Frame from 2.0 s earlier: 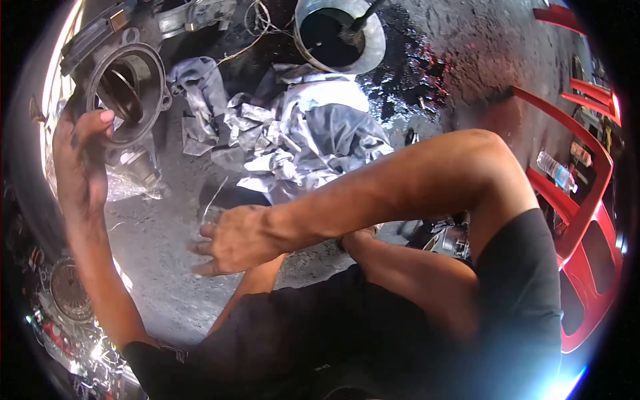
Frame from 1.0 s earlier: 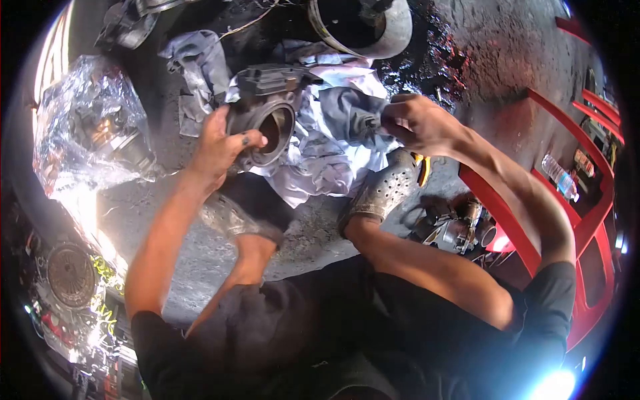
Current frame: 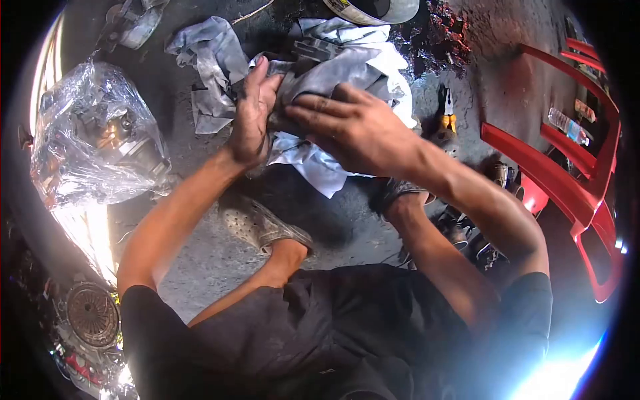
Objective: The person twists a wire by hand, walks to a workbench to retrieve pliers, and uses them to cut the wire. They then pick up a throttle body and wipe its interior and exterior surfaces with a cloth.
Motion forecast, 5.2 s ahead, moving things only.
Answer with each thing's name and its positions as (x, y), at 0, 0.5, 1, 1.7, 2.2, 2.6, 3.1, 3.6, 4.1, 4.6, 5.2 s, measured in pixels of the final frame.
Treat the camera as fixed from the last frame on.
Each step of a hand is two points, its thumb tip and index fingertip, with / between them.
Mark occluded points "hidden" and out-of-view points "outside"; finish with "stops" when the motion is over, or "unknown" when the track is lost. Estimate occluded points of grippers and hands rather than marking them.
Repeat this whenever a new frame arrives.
metal throttle body with black cover: (298, 80) (303, 102) (317, 95) (319, 94) (313, 84) (306, 102) (318, 117) (302, 124) (320, 112) (302, 124) (312, 111)
stained grey cloth: (335, 78) (324, 72) (416, 65) (368, 101) (420, 62) (426, 132) (432, 96) (350, 84) (374, 71) (358, 82) (378, 71)
left hand: (258, 68)/(315, 74) (272, 59)/(323, 68) (270, 66)/(320, 71) (292, 79)/(315, 77) (329, 126)/(298, 87) (288, 148)/(281, 107) (291, 155)/(292, 108) (294, 156)/(294, 107) (297, 145)/(295, 98) (299, 146)/(296, 102) (294, 146)/(291, 99)
right hand: (313, 135)/(286, 114) (336, 117)/(321, 89) (484, 28)/(444, 21) (361, 115)/(349, 97) (425, 63)/(419, 35) (431, 142)/(423, 132) (429, 110)/(427, 76) (341, 106)/(335, 88) (369, 75)/(362, 72) (358, 107)/(358, 93) (372, 79)/(374, 77)

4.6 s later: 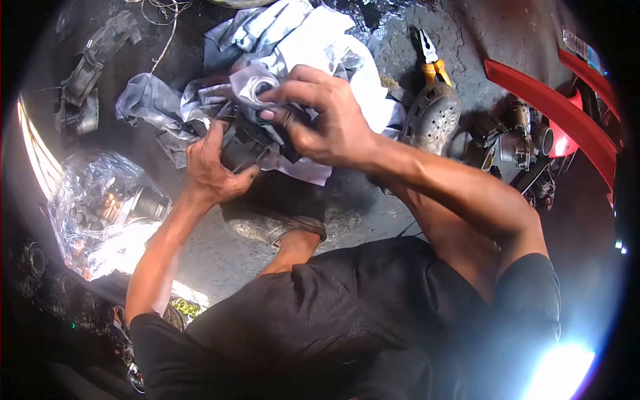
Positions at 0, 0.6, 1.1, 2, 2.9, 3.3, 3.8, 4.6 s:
metal throttle body with black cover: (248, 140) (256, 121) (253, 139) (263, 127) (243, 134) (243, 127) (240, 125) (241, 119)
stained grey cloth: (258, 92) (287, 60) (285, 117) (280, 81) (271, 116) (256, 105) (261, 98) (246, 79)
left hand: (254, 162)/(233, 122) (251, 162)/(229, 119) (259, 167)/(239, 134) (256, 165)/(236, 125) (249, 154)/(233, 109) (248, 148)/(230, 100) (243, 146)/(227, 104) (249, 147)/(230, 96)
right hand: (276, 115)/(270, 100) (292, 67)/(300, 59) (276, 121)/(267, 93) (322, 80)/(294, 73) (318, 130)/(295, 119) (307, 118)/(272, 107) (311, 131)/(277, 101) (281, 103)/(263, 85)

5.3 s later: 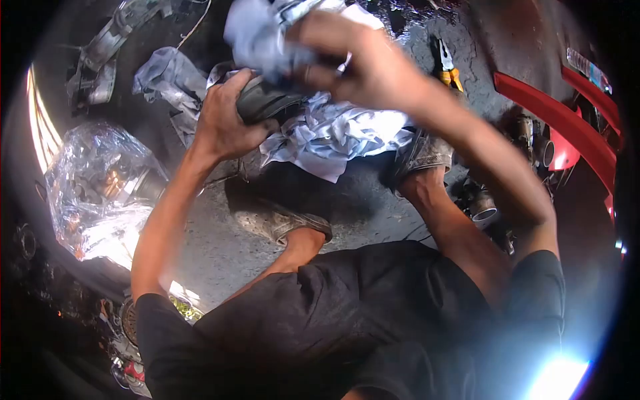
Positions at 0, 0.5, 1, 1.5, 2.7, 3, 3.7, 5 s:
metal throttle body with black cover: (262, 96) (267, 105) (268, 91) (267, 95) (268, 91) (269, 91) (270, 90) (274, 89)
stained grey cloth: (260, 40) (268, 78) (307, 40) (274, 38) (307, 35) (313, 34) (304, 29) (344, 48)
left hand: (273, 124)/(263, 78) (261, 103)/(258, 79) (257, 104)/(253, 82) (254, 101)/(251, 78) (252, 99)/(253, 79) (252, 100)/(248, 87) (250, 98)/(248, 83) (250, 96)/(251, 83)
right hand: (308, 67)/(291, 51) (306, 86)/(293, 70) (318, 62)/(328, 47) (310, 63)/(299, 45) (338, 59)/(329, 46) (312, 27)/(294, 23) (324, 43)/(320, 29) (359, 66)/(348, 52)

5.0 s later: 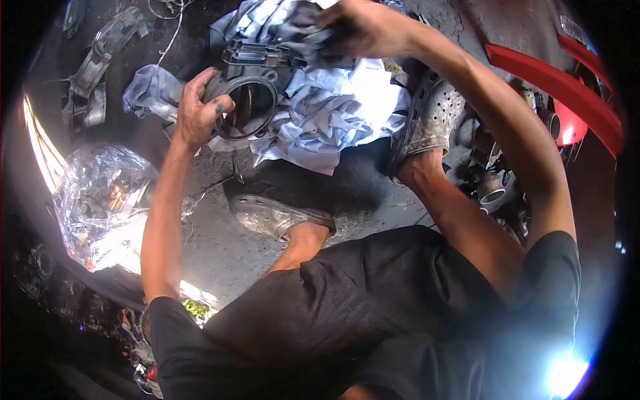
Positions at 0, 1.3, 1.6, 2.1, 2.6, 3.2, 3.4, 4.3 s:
metal throttle body with black cover: (250, 90) (247, 91) (253, 92) (263, 94) (278, 101) (285, 109) (283, 108) (272, 107)
stained grey cloth: (312, 38) (303, 31) (331, 45) (303, 38) (284, 49) (307, 62) (302, 51) (287, 70)
left hand: (226, 101)/(228, 88) (226, 100)/(225, 69) (235, 116)/(218, 86) (264, 138)/(241, 101) (285, 145)/(263, 115) (293, 153)/(281, 129) (292, 152)/(281, 127) (274, 134)/(261, 88)
right hand: (330, 54)/(319, 41) (309, 30)/(310, 42) (338, 41)/(351, 49) (308, 48)/(321, 40) (291, 57)/(298, 52) (301, 79)/(307, 74) (305, 68)/(312, 65) (307, 97)/(297, 91)

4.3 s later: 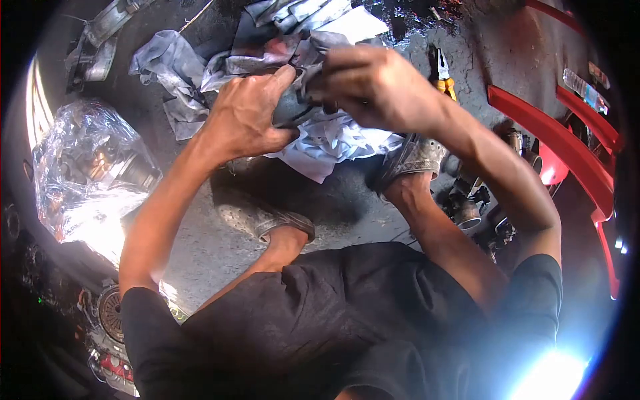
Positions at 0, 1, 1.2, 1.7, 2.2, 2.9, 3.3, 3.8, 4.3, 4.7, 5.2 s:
metal throttle body with black cover: (292, 103) (298, 59) (296, 85) (276, 107) (290, 99) (286, 123) (285, 118) (274, 101) (234, 46) (163, 41) (161, 23)
stained grey cloth: (322, 70) (372, 50) (396, 26) (350, 47) (315, 43) (352, 37) (362, 63) (342, 51) outside (297, 40) (207, 88)
left hand: (288, 130)/(286, 82) (291, 107)/(266, 56) (280, 124)/(264, 78) (254, 123)/(265, 96) (275, 132)/(267, 74) (268, 151)/(265, 107) (271, 146)/(265, 102) (274, 129)/(258, 68) (231, 72)/(211, 43) (137, 55)/(144, 28) (135, 39)/(129, 19)
right hand: (335, 101)/(327, 93) (377, 75)/(393, 51) (404, 22)/(403, 9) (354, 20)/(336, 10) (325, 33)/(328, 52) (360, 30)/(350, 31) (358, 61)/(352, 59) (321, 50)/(335, 55) outside (326, 58)/(310, 24) (215, 121)/(195, 89)

